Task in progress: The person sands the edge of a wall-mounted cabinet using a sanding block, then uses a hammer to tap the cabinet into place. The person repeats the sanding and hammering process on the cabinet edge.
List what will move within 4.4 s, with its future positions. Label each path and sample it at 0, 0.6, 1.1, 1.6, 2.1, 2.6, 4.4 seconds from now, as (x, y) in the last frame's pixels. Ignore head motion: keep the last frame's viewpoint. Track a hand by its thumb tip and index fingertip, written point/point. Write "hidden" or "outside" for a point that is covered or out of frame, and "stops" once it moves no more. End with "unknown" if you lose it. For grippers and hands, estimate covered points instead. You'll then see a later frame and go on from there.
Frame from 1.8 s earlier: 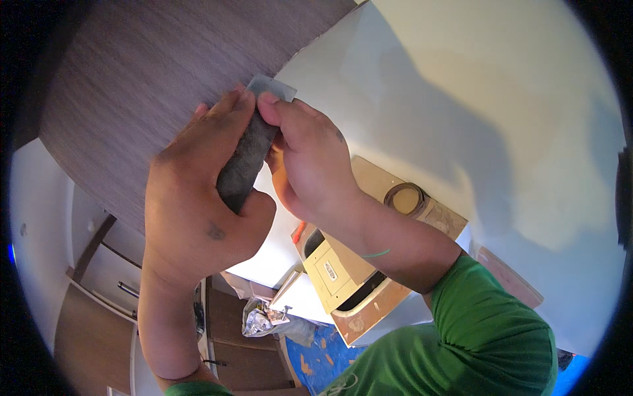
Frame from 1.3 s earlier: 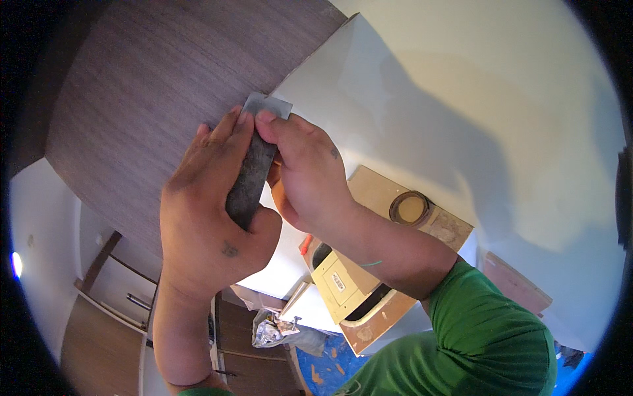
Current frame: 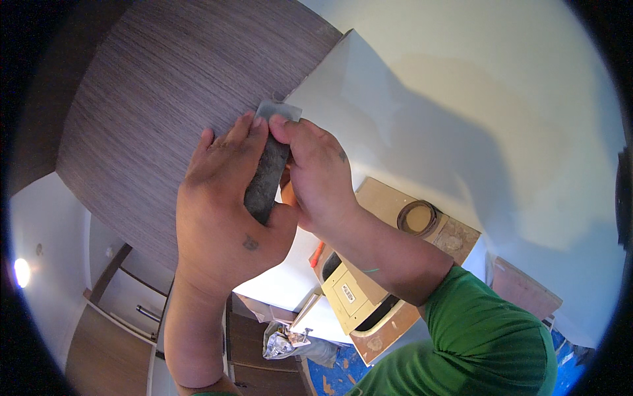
flat gray metal blade: (270, 163) (280, 152) (289, 133) (284, 137) (296, 127) (303, 116) (327, 89)
left hand: (263, 204)/(261, 125) (273, 191)/(268, 116) (282, 166)/(277, 96) (276, 173)/(276, 99) (289, 161)/(283, 92) (295, 146)/(291, 83) (323, 113)/(314, 59)
right hand: (282, 120)/(268, 132) (290, 108)/(279, 121) (301, 91)/(289, 101) (302, 99)/(282, 112) (313, 90)/(300, 105) (319, 80)/(309, 95) (336, 58)/(324, 62)

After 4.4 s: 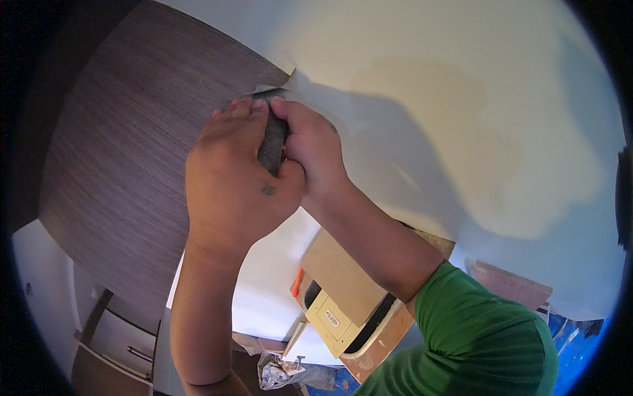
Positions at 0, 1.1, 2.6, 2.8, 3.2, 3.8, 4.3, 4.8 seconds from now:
flat gray metal blade: (275, 133) (276, 115) (294, 161) (294, 157) (279, 137) (270, 125) (272, 119) (264, 124)
thin dark edge-banding offcut: (274, 88) (274, 88) (274, 88) (274, 88) (282, 70) (282, 76) (286, 78) (237, 74)
left hand: (273, 158)/(259, 105) (267, 144)/(265, 84) (250, 69)/(253, 62) (248, 76)/(257, 64) (253, 81)/(263, 67) (263, 83)/(251, 79) (257, 84)/(258, 77) (210, 90)/(210, 78)
right hand: (281, 99)/(269, 106) (289, 85)/(276, 89) (297, 112)/(285, 129) (298, 112)/(286, 129) (291, 95)/(278, 107) (291, 88)/(273, 94) (287, 84)/(267, 88) (291, 91)/(274, 92)

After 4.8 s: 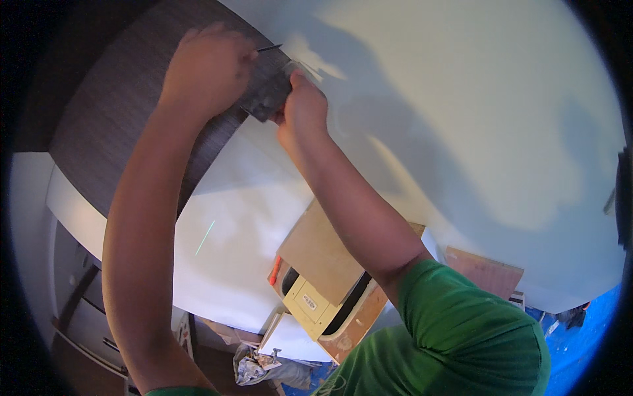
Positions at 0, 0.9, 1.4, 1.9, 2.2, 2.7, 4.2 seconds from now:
flat gray metal blade: (273, 92) (410, 257) (397, 260) (404, 238) (404, 233) (412, 240) (421, 230)
left hand: (246, 55)/(245, 48) (324, 371)/(324, 355) (243, 219)/(229, 205) (239, 123)/(219, 93) (246, 122)/(228, 92) (277, 69)/(256, 40) (261, 133)/(252, 105)
right hand: (298, 69)/(284, 70) (406, 238)/(397, 251) (398, 237)/(388, 254) (405, 216)/(396, 233) (403, 213)/(394, 226) (410, 218)/(401, 236) (417, 205)/(412, 223)

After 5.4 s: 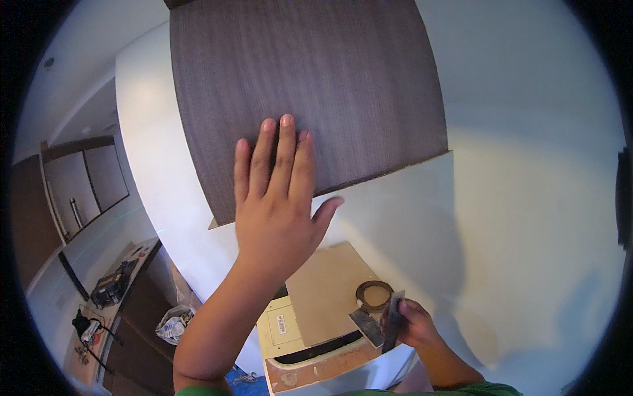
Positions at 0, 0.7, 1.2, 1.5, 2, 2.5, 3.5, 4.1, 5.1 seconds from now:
flat gray metal blade: (393, 322) (362, 218) (350, 207) (342, 211) (344, 209) (340, 209) (345, 215) (346, 213) (367, 198)
left hand: (329, 195)/(307, 143) (350, 264)/(360, 211) (329, 245)/(351, 207) (321, 247)/(344, 208) (323, 241)/(346, 205) (316, 246)/(345, 206) (329, 235)/(354, 203) (330, 234)/(352, 199) (350, 216)/(372, 186)
right hand: (405, 301)/(391, 308) (377, 203)/(357, 206) (364, 196)/(345, 193) (356, 198)/(336, 196) (360, 196)/(343, 199) (355, 199)/(339, 201) (359, 193)/(345, 199) (360, 190)/(348, 197) (377, 179)/(368, 186)

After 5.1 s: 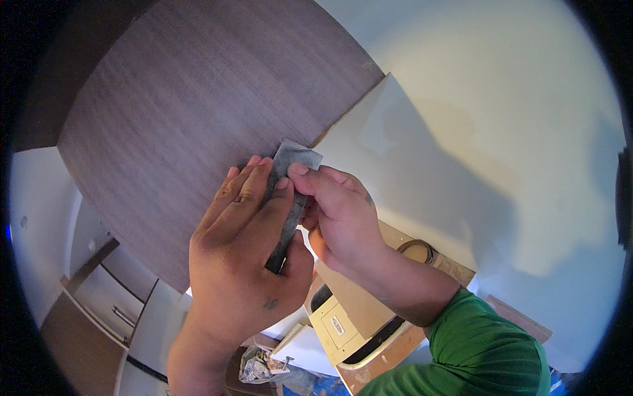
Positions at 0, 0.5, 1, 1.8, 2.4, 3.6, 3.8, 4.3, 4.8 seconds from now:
flat gray metal blade: (294, 201) (302, 183) hidden hidden (313, 188) (327, 172) (332, 168) (340, 157) (353, 148)
left hand: (280, 235)/(286, 186) (292, 215)/(295, 164) unknown
right hand: (298, 168)/(293, 183) (309, 148)/(293, 163) (363, 149)/(357, 187) (367, 173)/(361, 192) (324, 162)/(311, 192) (337, 151)/(331, 174) (341, 145)/(333, 166) (349, 133)/(336, 152) (360, 127)/(349, 145)

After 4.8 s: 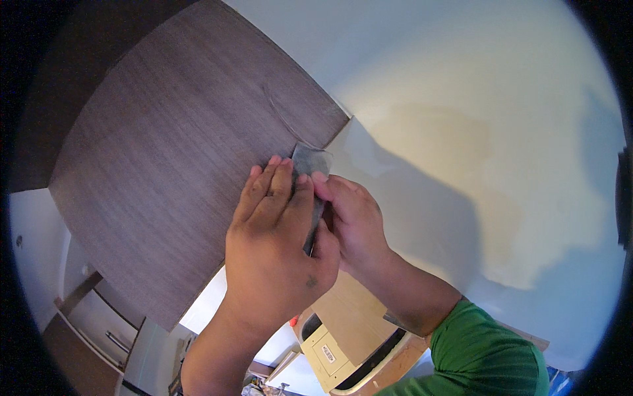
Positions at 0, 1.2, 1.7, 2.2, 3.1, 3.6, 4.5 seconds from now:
flat gray metal blade: (315, 196) (335, 193) (332, 192) (332, 194) (331, 182) (329, 163) (320, 149)
right hand: (322, 173)/(311, 193) (341, 176)/(327, 185) (340, 171)/(329, 187) (341, 171)/(325, 185) (342, 152)/(327, 166) (339, 137)/(324, 146) (338, 127)/(324, 141)

